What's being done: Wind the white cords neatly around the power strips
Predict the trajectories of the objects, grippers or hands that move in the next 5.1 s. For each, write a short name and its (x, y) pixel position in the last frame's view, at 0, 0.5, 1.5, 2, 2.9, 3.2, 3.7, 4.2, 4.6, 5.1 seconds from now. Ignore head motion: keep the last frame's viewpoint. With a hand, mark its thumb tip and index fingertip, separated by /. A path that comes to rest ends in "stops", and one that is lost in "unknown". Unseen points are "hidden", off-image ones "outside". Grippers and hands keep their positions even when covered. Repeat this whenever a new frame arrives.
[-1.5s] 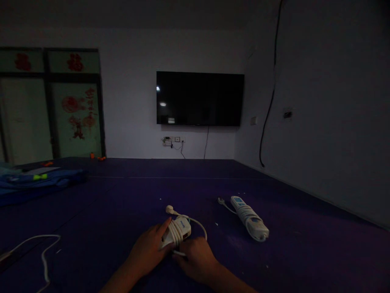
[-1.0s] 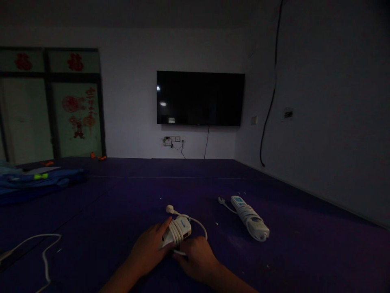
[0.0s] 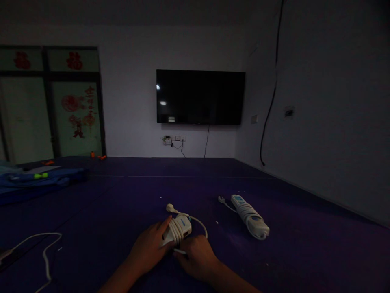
left hand: (172, 243)/(172, 219) (172, 242)/(172, 219) (172, 243)/(172, 218) (171, 241)/(172, 219) (168, 239)/(167, 231) (167, 244)/(166, 232) (166, 243)/(167, 224) (167, 240)/(170, 226) (164, 243)/(174, 227) (162, 240)/(175, 228)
right hand: (178, 257)/(181, 256) (178, 256)/(181, 256) (178, 257)/(181, 255) (177, 256)/(180, 255) (177, 254)/(180, 254) (178, 255)/(181, 254) (178, 250)/(182, 253) (180, 252)/(179, 249) (181, 251)/(177, 237) (183, 251)/(174, 223)

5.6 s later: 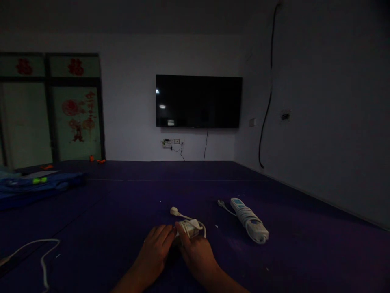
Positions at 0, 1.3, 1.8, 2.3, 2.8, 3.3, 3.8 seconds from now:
white power strip with wound cord: (178, 232) (173, 225) (174, 229) (174, 230) (173, 232) (175, 233) (176, 231)
left hand: (163, 247)/(178, 233) (161, 233)/(164, 225) (161, 236)/(166, 230) (166, 234)/(165, 234) (166, 240)/(167, 228) (170, 244)/(170, 229) (170, 243)/(171, 225)

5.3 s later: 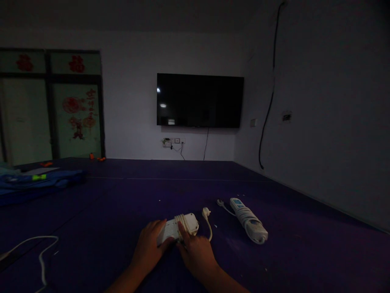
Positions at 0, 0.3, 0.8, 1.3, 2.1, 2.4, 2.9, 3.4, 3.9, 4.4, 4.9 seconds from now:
left hand: (170, 237)/(168, 222) (170, 237)/(167, 222) (170, 237)/(162, 222) (171, 237)/(164, 226) (169, 236)/(163, 224) (166, 235)/(162, 220) (164, 236)/(166, 226) (163, 240)/(168, 229) (161, 238)/(169, 230) (159, 239)/(170, 231) (167, 235)/(170, 232)

